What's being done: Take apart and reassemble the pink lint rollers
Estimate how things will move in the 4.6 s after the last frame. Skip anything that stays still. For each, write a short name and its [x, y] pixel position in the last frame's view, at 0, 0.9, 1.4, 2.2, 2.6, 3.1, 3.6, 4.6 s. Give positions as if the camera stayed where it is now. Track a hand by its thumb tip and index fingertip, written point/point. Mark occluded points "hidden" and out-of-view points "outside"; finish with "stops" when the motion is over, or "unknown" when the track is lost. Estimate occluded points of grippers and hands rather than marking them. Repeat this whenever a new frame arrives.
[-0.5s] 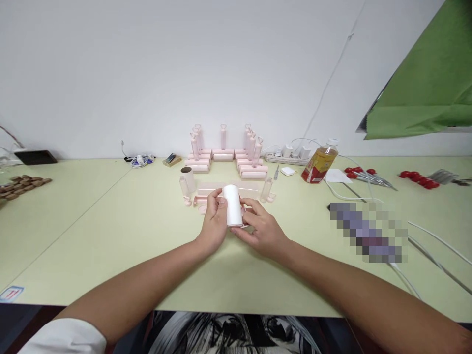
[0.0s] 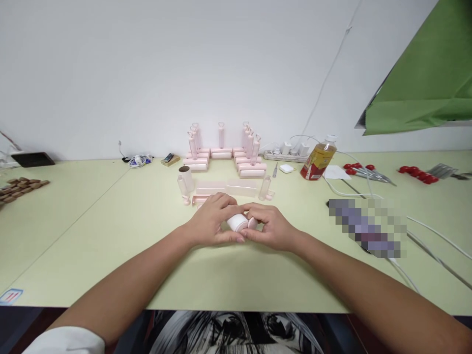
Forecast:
white lint roll: [237, 222] [235, 217] [236, 216] [234, 213] [218, 209] [217, 209] [211, 208] [215, 211]
pink roller housing: [250, 224] [247, 219] [248, 212] [242, 212] [227, 204] [228, 207] [222, 208] [225, 212]
clear roller handle: [265, 186] [265, 186] [265, 186] [265, 186] [265, 186] [264, 187] [257, 190] [246, 213]
left hand: [247, 243]/[248, 213] [247, 239]/[239, 212] [247, 230]/[239, 208] [245, 224]/[237, 207] [222, 196]/[222, 195] [227, 195]/[226, 196] [221, 198]/[223, 196] [228, 203]/[223, 200]
right hand: [241, 232]/[250, 231] [241, 225]/[244, 223] [242, 221]/[240, 206] [242, 219]/[237, 207] [272, 188]/[269, 184] [263, 189]/[265, 182] [256, 200]/[257, 194] [250, 218]/[248, 215]

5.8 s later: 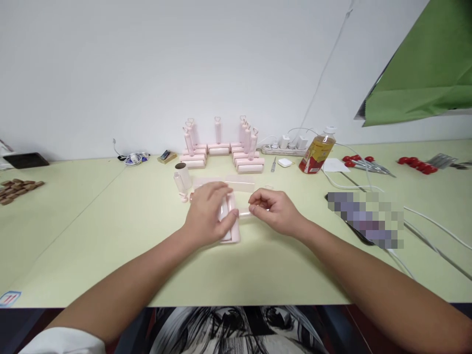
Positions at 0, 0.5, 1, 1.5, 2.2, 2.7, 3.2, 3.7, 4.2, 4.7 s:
white lint roll: [224, 214] [208, 215] [194, 215] [191, 214] [187, 215] [198, 199] [238, 172] [271, 160] [230, 181] [232, 183]
pink roller housing: [233, 218] [213, 253] [199, 250] hidden hidden [210, 200] [249, 165] [274, 167] [237, 189] [238, 191]
clear roller handle: [247, 211] [242, 220] [233, 218] [232, 223] [232, 225] [244, 212] [257, 199] [270, 185] [252, 214] [252, 214]
pink handle cap with loop: hidden [273, 187] [245, 210] [242, 220] [241, 224] [250, 240] [272, 214] [267, 206] [266, 235] [265, 235]
translucent roller cover: [240, 184] [240, 184] [240, 184] [240, 184] [240, 184] [240, 184] [243, 182] [246, 181] [229, 157] [231, 171]
left hand: [237, 215]/[233, 192] [237, 230]/[245, 219] [230, 224]/[227, 226] [234, 227]/[227, 227] [231, 228]/[226, 229] [243, 227]/[241, 228] [272, 214]/[290, 190] [243, 186]/[250, 171] [228, 163]/[233, 160] [234, 175]/[242, 164]
right hand: [251, 208]/[253, 209] [261, 187]/[261, 187] [246, 207]/[251, 211] [242, 225]/[250, 230] [239, 229]/[249, 237] [268, 216]/[249, 248] [257, 187]/[254, 197] [266, 183]/[265, 185] [245, 214]/[240, 210] [245, 210]/[240, 211]

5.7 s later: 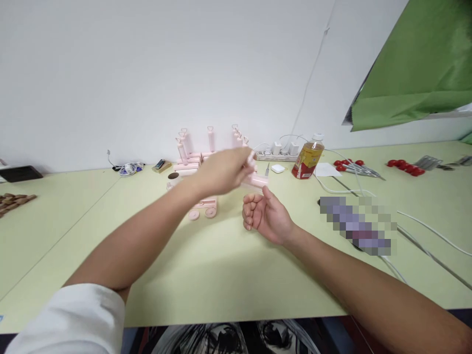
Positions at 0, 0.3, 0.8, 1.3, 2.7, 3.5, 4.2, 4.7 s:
white lint roll: [221, 169] [220, 164] [212, 163] hidden [210, 165] stops
pink roller housing: [255, 181] [219, 158] [213, 159] hidden [208, 160] stops
clear roller handle: [246, 167] [214, 140] [211, 145] hidden [208, 146] stops
pink handle cap with loop: [251, 160] [210, 122] [210, 132] hidden [207, 135] stops
translucent roller cover: [221, 169] [221, 167] [212, 165] hidden [210, 166] stops
white lint roll: [175, 179] [175, 179] hidden hidden [176, 184] [199, 176] [233, 229] [236, 220]
left hand: [251, 168]/[250, 167] [214, 126]/[212, 131] [211, 139]/[209, 138] unknown
right hand: [261, 185]/[246, 202] [242, 204]/[234, 216] [234, 211]/[229, 222] [230, 220]/[229, 224] unknown

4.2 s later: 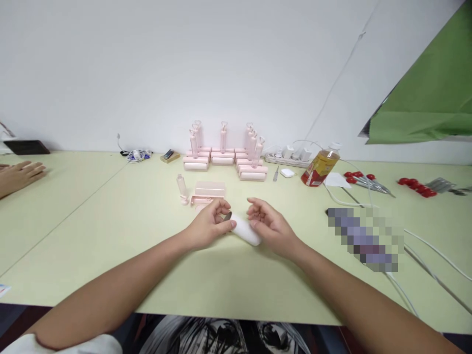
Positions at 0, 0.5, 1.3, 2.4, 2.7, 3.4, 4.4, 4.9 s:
white lint roll: [244, 229] [245, 219] [244, 228] [249, 228] [250, 230] [251, 226] [249, 211] [250, 210]
round pink end cap: hidden hidden [226, 211] [239, 213] [239, 215] hidden hidden hidden
round pink end cap: hidden hidden hidden hidden hidden [204, 217] [227, 209] [231, 202]
left hand: [238, 224]/[231, 213] [220, 216]/[217, 219] [231, 212]/[222, 212] [237, 231]/[229, 198] [224, 225]/[232, 207] [208, 221]/[201, 220] [229, 212]/[224, 212] [228, 214]/[218, 192]
right hand: [250, 221]/[246, 209] [242, 227]/[238, 214] [240, 238]/[235, 225] [242, 228]/[239, 218] [243, 228]/[240, 218] [251, 212]/[258, 207] [258, 210]/[260, 206] [258, 208]/[253, 206]

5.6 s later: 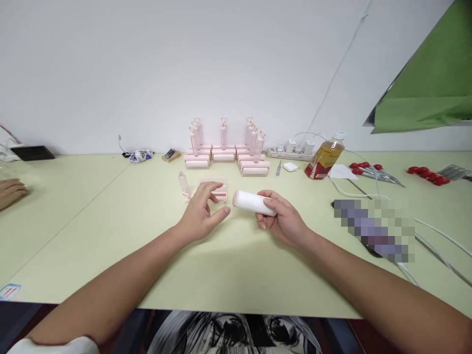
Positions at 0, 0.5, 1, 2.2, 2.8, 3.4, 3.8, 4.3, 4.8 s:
white lint roll: [254, 204] [252, 203] [249, 215] [242, 235] [251, 241] [251, 246] [246, 245] [247, 224] [250, 221]
round pink end cap: [236, 199] [231, 200] [242, 230] hidden hidden hidden hidden hidden [235, 215]
pink roller housing: [218, 197] [216, 198] [219, 239] [230, 247] [242, 253] [242, 258] [239, 259] [234, 232] [250, 238]
left hand: [228, 210]/[223, 186] [214, 205]/[209, 197] [223, 215]/[222, 219] [224, 216]/[230, 212] [228, 230]/[241, 227] [227, 235]/[232, 234] [227, 239]/[236, 229] [240, 232]/[243, 220] [243, 228]/[240, 210]
right hand: [263, 199]/[260, 196] [259, 205]/[262, 193] [254, 199]/[254, 205] [234, 234]/[239, 206] [246, 246]/[239, 206] [251, 255]/[233, 230] [249, 260]/[229, 220] [247, 239]/[235, 203] [246, 233]/[236, 203]

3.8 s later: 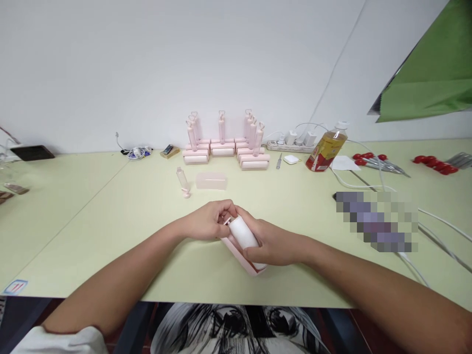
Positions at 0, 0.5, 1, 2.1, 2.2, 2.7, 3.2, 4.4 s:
white lint roll: [246, 239] [247, 219] [250, 215] [250, 216] [249, 215] [248, 207] [255, 199] [252, 196]
pink roller housing: [239, 253] [234, 226] [250, 232] [251, 233] [246, 228] [246, 215] [249, 206] [243, 199]
clear roller handle: [181, 178] [181, 178] [181, 178] [181, 178] [181, 178] [181, 178] [181, 176] [244, 221]
left hand: [227, 233]/[236, 223] [239, 226]/[243, 215] [243, 222]/[240, 205] [242, 221]/[237, 207] [239, 213]/[234, 203] [230, 204]/[229, 199] [190, 172]/[176, 170] [232, 232]/[236, 226]
right hand: [249, 254]/[228, 215] [247, 233]/[235, 197] [246, 227]/[236, 198] [245, 228]/[236, 198] [245, 223]/[239, 194] [251, 206]/[248, 192] [256, 201]/[254, 188] [247, 219]/[248, 218]

